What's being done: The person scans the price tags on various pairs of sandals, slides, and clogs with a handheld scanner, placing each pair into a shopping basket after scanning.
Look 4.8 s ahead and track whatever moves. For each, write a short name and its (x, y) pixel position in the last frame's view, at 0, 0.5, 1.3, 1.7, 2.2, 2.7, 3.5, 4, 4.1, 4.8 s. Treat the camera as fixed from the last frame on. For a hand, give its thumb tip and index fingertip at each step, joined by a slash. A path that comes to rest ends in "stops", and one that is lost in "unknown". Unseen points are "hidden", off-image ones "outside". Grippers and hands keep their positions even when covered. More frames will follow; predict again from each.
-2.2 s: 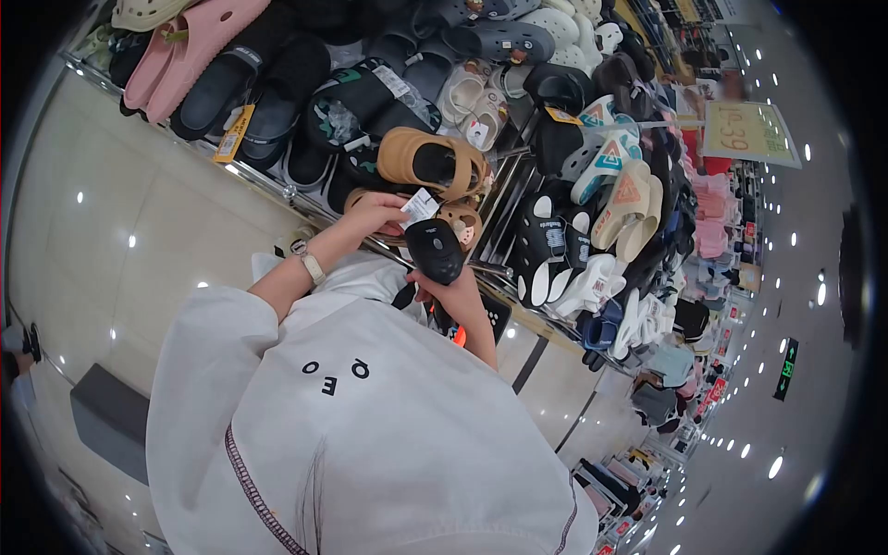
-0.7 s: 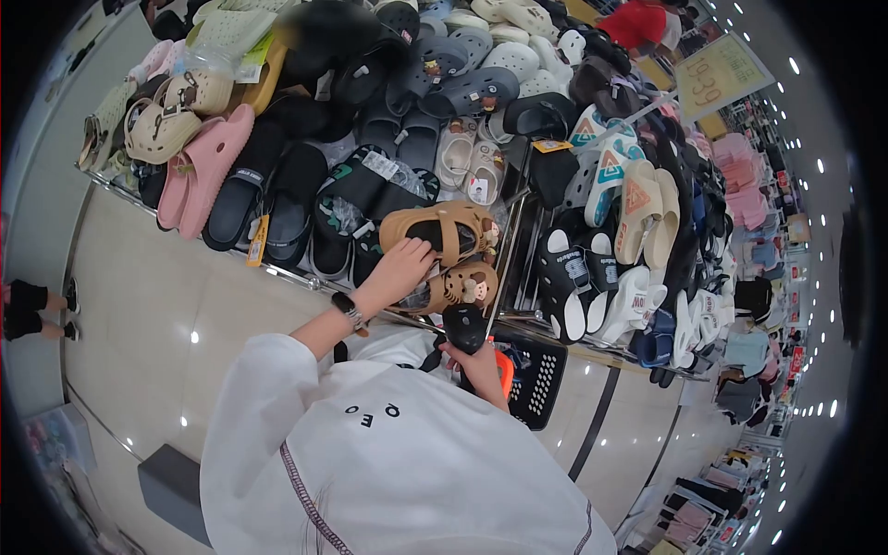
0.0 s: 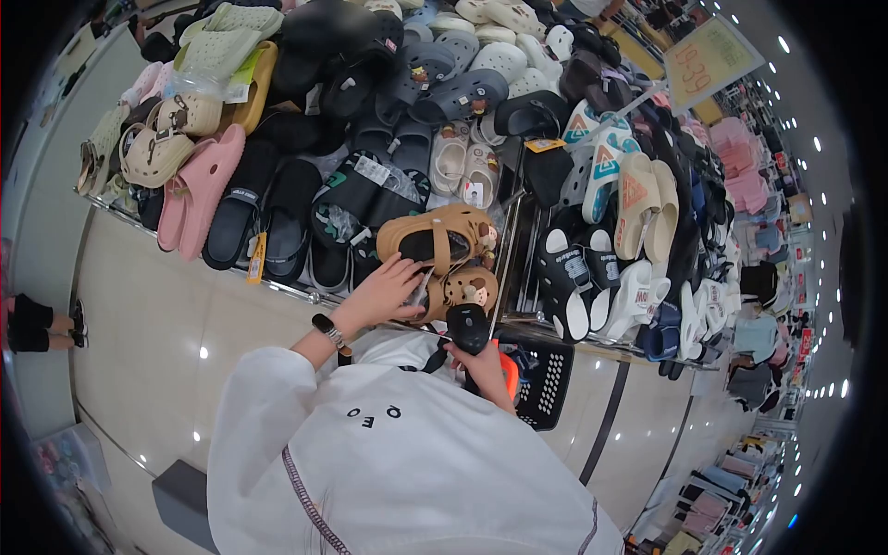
black handheld barcode scanner: (469, 329) (477, 338) (480, 336) (480, 336) (485, 339) (481, 339) (486, 340) (522, 346) (530, 346) (511, 316)
pair of brown clogs with bear charms: (444, 259) (446, 260) (444, 262) (447, 262) (445, 265) (442, 265) (448, 263) (471, 265) (473, 273) (467, 266)
left hand: (419, 312)/(421, 276) (421, 286)/(416, 285) (422, 289)/(411, 279) (432, 284)/(439, 266) (422, 299)/(443, 273) (430, 281)/(440, 270) (436, 267)/(443, 260) (459, 270)/(449, 255) (468, 291)/(463, 270) (464, 306)/(446, 281)
right hand: (448, 349)/(454, 348) (455, 354)/(461, 350) (459, 355)/(465, 353) (460, 353)/(465, 351) (464, 355)/(470, 350) (460, 358)/(468, 356) (465, 359)/(475, 351) (500, 357)/(507, 356) (508, 355)/(513, 355) (494, 322)/(502, 322)

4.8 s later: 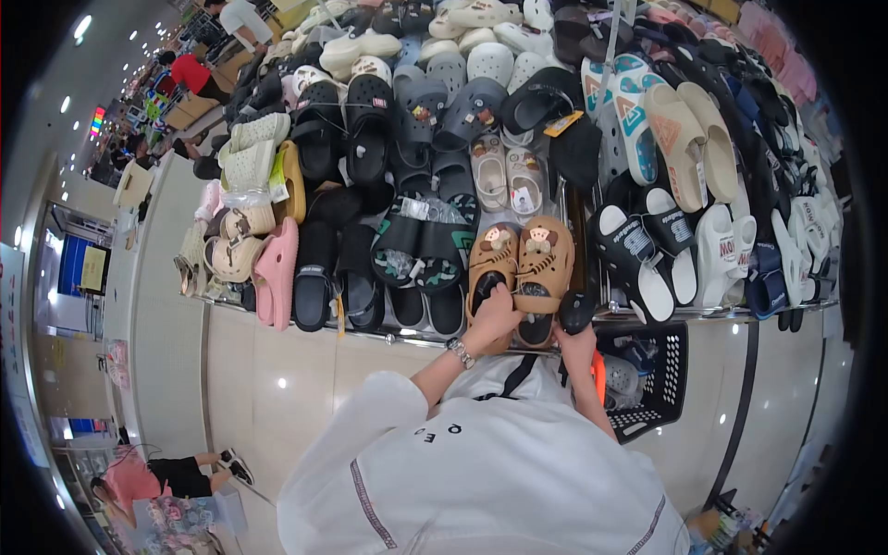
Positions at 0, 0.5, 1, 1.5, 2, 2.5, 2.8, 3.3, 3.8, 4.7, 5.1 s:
black handheld barcode scanner: (574, 314) (578, 313) (609, 334) (610, 337) (598, 365) (572, 474) (579, 491) (588, 501) (597, 494) (692, 443) (580, 351)
pair of brown clogs with bear charms: (520, 275) (514, 277) (511, 211) (517, 178) stops
pair of light gray clogs: (622, 382) (622, 382) (622, 382) (622, 382) (622, 382) (622, 382) (622, 382) (622, 382) (631, 386) (656, 307) (472, 258)
left hand: (523, 314)/(502, 295) (503, 294)/(496, 287) (495, 206)/(487, 203) (510, 170)/(505, 168) (521, 170)/(508, 170) (550, 309)/(556, 298) (622, 398)/(627, 390) (598, 376)/(581, 364) (625, 372)/(620, 371) (632, 307)/(647, 323) (441, 260)/(451, 253)
right hand: (556, 324)/(566, 321) (558, 327)/(563, 320) (587, 347)/(593, 333) (588, 350)/(595, 338) (574, 374)/(585, 367) (550, 470)/(560, 469) (563, 486)/(569, 487) (580, 494)/(578, 499) (590, 489)/(587, 493) (674, 436)/(680, 431) (558, 372)/(574, 360)

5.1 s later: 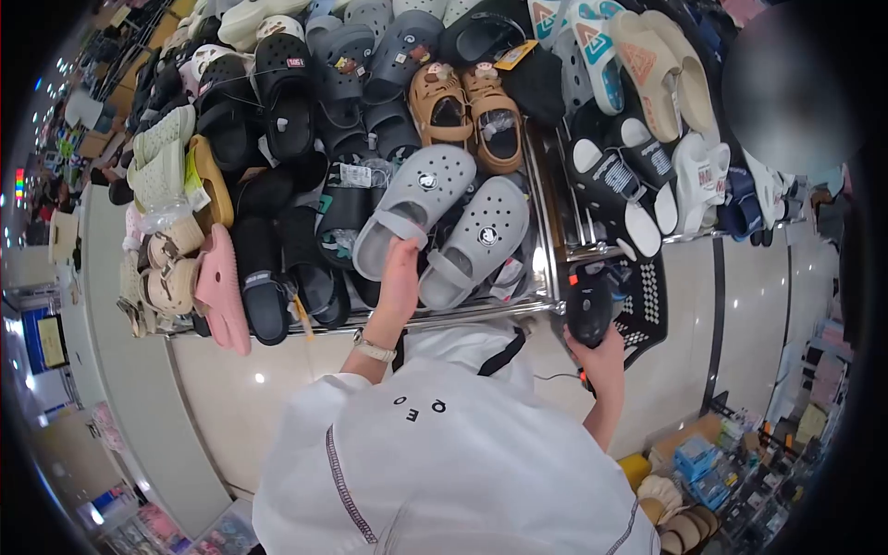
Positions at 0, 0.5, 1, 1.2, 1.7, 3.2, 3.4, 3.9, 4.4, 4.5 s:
black handheld barcode scanner: (588, 311) (555, 349) (497, 324) (499, 316) (530, 309) (536, 315) (523, 316) (465, 327) (533, 328) (560, 330)
pair of light gray clogs: (444, 226) (449, 223) (448, 227) (445, 227) (460, 234) (483, 275) (481, 275) (483, 271) (491, 273) (495, 273)
left hand: (409, 236)/(416, 223) (420, 267)/(423, 230) (417, 301)/(412, 296) (385, 259)/(406, 264) (416, 264)/(405, 244) (437, 292)/(435, 287) (437, 298)/(432, 291) (444, 297)/(433, 295) (445, 300)/(437, 287) (449, 284)/(445, 278)
right hand: (570, 339)/(583, 320) (529, 374)/(534, 360) (473, 352)/(485, 345) (473, 340)/(484, 334) (492, 328)/(509, 302) (507, 328)/(520, 326) (501, 333)/(514, 321) (451, 350)/(454, 349) (499, 343)/(513, 330) (525, 336)/(536, 327)

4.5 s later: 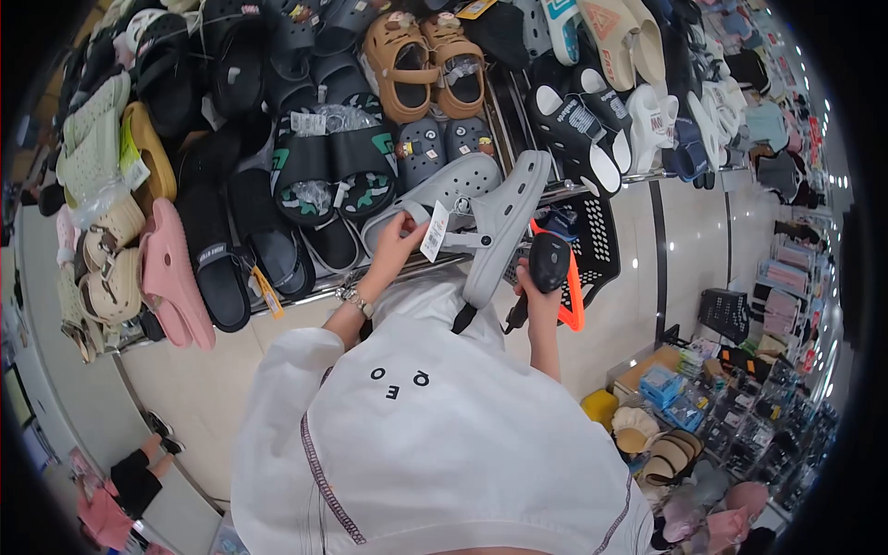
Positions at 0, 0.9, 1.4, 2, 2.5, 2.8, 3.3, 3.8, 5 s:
black handheld barcode scanner: (548, 262) (566, 240) (491, 266) (572, 298) (548, 290) (538, 291) (557, 318) (620, 340) (554, 339)
pair of light gray clogs: (469, 215) (501, 200) (452, 184) (447, 196) (449, 192) (459, 185) (493, 182) (481, 181) (502, 198)
left hand: (426, 229)/(419, 225) (434, 227)/(445, 220) (455, 297)/(452, 283) (410, 236)/(417, 193) (433, 191)/(426, 175) (438, 193)/(435, 181) (479, 173)/(454, 146) (466, 168)/(448, 158) (557, 225)/(551, 225)
right hand: (515, 272)/(523, 262) (532, 249)/(539, 243) (487, 297)/(496, 242) (550, 310)/(563, 301) (525, 307)/(535, 296) (517, 306)/(529, 296) (539, 327)/(549, 319) (611, 346)/(616, 340) (550, 322)/(551, 331)

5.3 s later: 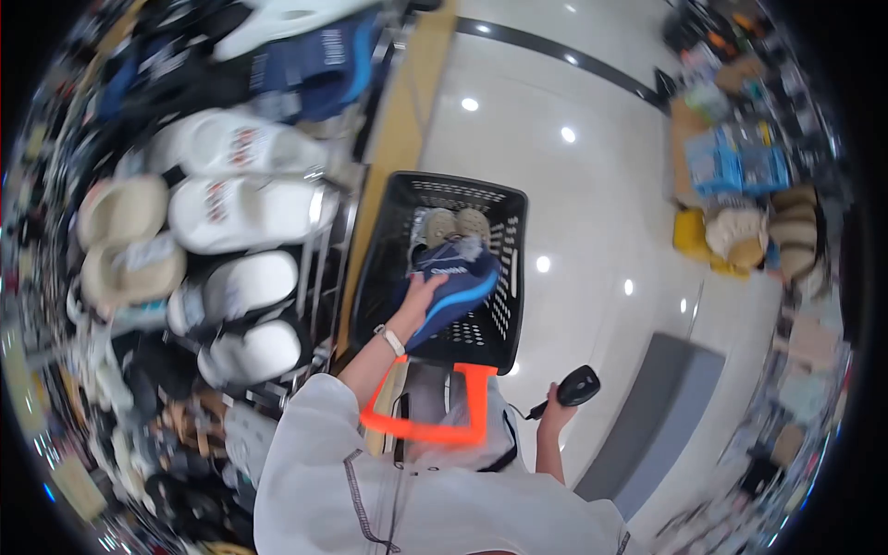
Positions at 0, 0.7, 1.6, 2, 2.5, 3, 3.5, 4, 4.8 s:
black handheld barcode scanner: (577, 387) (531, 394) outside outside (307, 553) (308, 542) (308, 535) (316, 528) outside
pair of navy Creative slides: (451, 282) outside (246, 515) (254, 518) (245, 526) (251, 517) (246, 495) (225, 516) (229, 552)
left hand: (444, 277)/(441, 271) outside (254, 505)/(249, 503) (281, 513)/(270, 514) (283, 529)/(273, 528) (241, 510)/(236, 515) (235, 487)/(246, 491) (223, 519)/(226, 509) outside/(243, 553)
right hand: (552, 386)/(554, 391) (490, 407)/(503, 394) outside outside outside/(308, 553) (326, 554)/(316, 543) (325, 547)/(317, 538) (333, 541)/(320, 530) outside

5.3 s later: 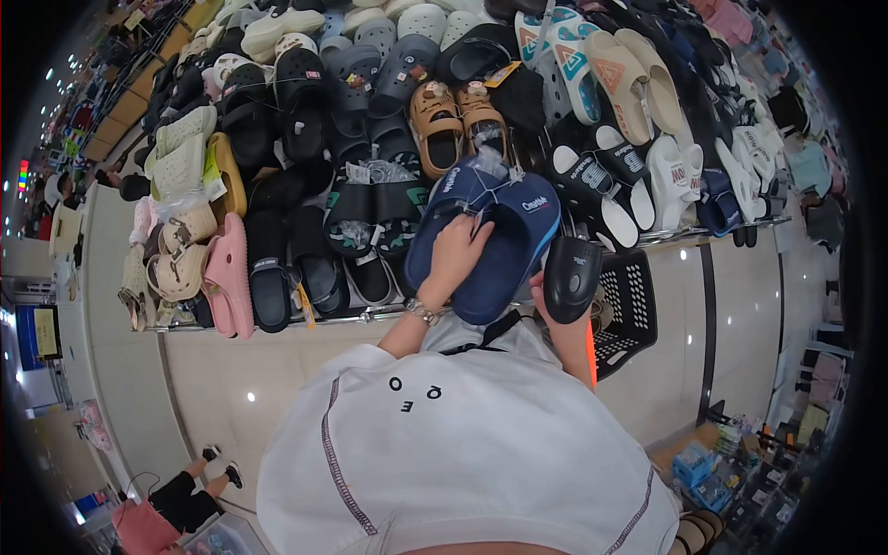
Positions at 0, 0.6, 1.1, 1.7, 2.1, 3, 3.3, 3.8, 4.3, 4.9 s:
black handheld barcode scanner: (572, 279) (533, 265) (523, 289) (505, 296) (492, 286) (517, 281) (541, 269) (546, 309) (558, 373) (625, 411)
pair of navy Creative slides: (483, 233) (474, 232) (473, 230) (458, 233) (452, 233) (475, 212) (392, 194) (380, 144) (386, 149) (540, 184)
left hand: (489, 226)/(476, 232) (471, 238)/(466, 239) (444, 224)/(458, 232) (480, 242)/(478, 237) (479, 247)/(477, 241) (470, 208)/(457, 204) (383, 185)/(376, 190) (374, 134)/(366, 138) (381, 140)/(363, 138) (631, 330)/(631, 319)
right hand: (535, 290)/(543, 272) (505, 288)/(508, 269) (502, 317)/(501, 300) (496, 330)/(504, 313) (485, 320)/(492, 296) (506, 316)/(511, 297) (521, 295)/(535, 280) (526, 326)/(535, 320) (539, 382)/(552, 377) (615, 409)/(618, 412)

